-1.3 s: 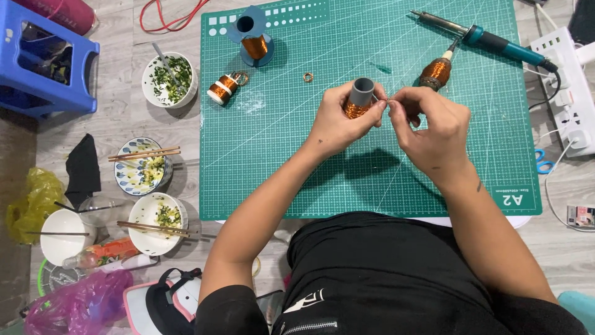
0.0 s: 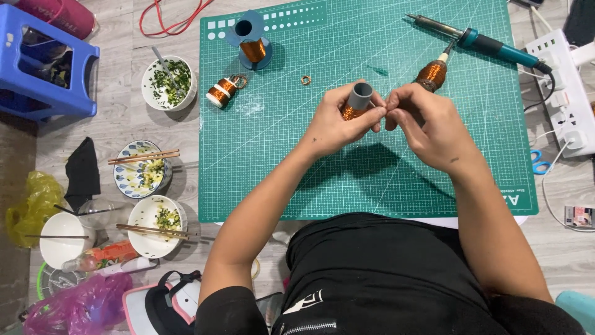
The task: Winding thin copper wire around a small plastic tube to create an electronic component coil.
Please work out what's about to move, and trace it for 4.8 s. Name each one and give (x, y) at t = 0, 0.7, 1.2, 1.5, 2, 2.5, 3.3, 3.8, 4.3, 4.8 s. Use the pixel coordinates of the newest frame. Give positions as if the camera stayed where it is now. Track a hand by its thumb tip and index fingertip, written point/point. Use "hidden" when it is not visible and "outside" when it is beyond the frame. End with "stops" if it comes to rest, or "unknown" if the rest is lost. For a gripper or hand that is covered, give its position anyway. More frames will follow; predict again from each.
left hand: (382, 110)/(385, 105) (382, 100)/(381, 97) (381, 100)/(382, 103) (381, 103)/(383, 103) (375, 115)/(377, 113) (372, 109)/(374, 110) (383, 108)/(382, 110) (385, 110)/(387, 105) (384, 112)/(383, 111) (384, 111)/(381, 116)
right hand: (392, 108)/(387, 109) (392, 104)/(387, 102) (393, 103)/(384, 102) (392, 104)/(386, 105) (393, 99)/(387, 103) (402, 90)/(392, 94) (447, 69)/(436, 70) (404, 91)/(407, 87) (427, 77)/(428, 81) (429, 82)/(422, 98)

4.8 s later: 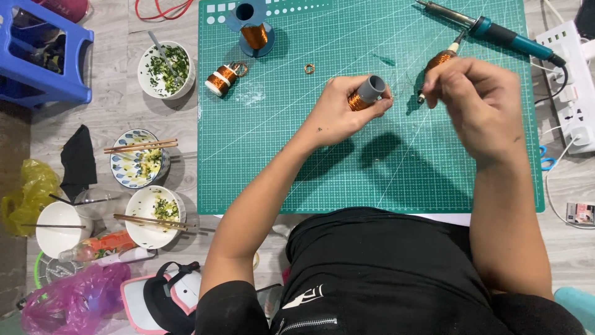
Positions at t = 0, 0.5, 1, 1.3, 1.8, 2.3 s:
gray plastic tube wound with copper wire: (366, 94) (369, 95) (369, 94) (362, 88) (358, 88) (356, 85)
left hand: (392, 102)/(388, 107) (395, 105)/(389, 110) (397, 105)/(395, 106) (393, 92)/(391, 93) (391, 89)/(389, 89) (379, 77)/(386, 77)
right hand: (442, 72)/(433, 89) (447, 77)/(431, 64) (432, 81)/(421, 69) (415, 86)/(421, 55) (381, 103)/(394, 84) (397, 86)/(399, 78)

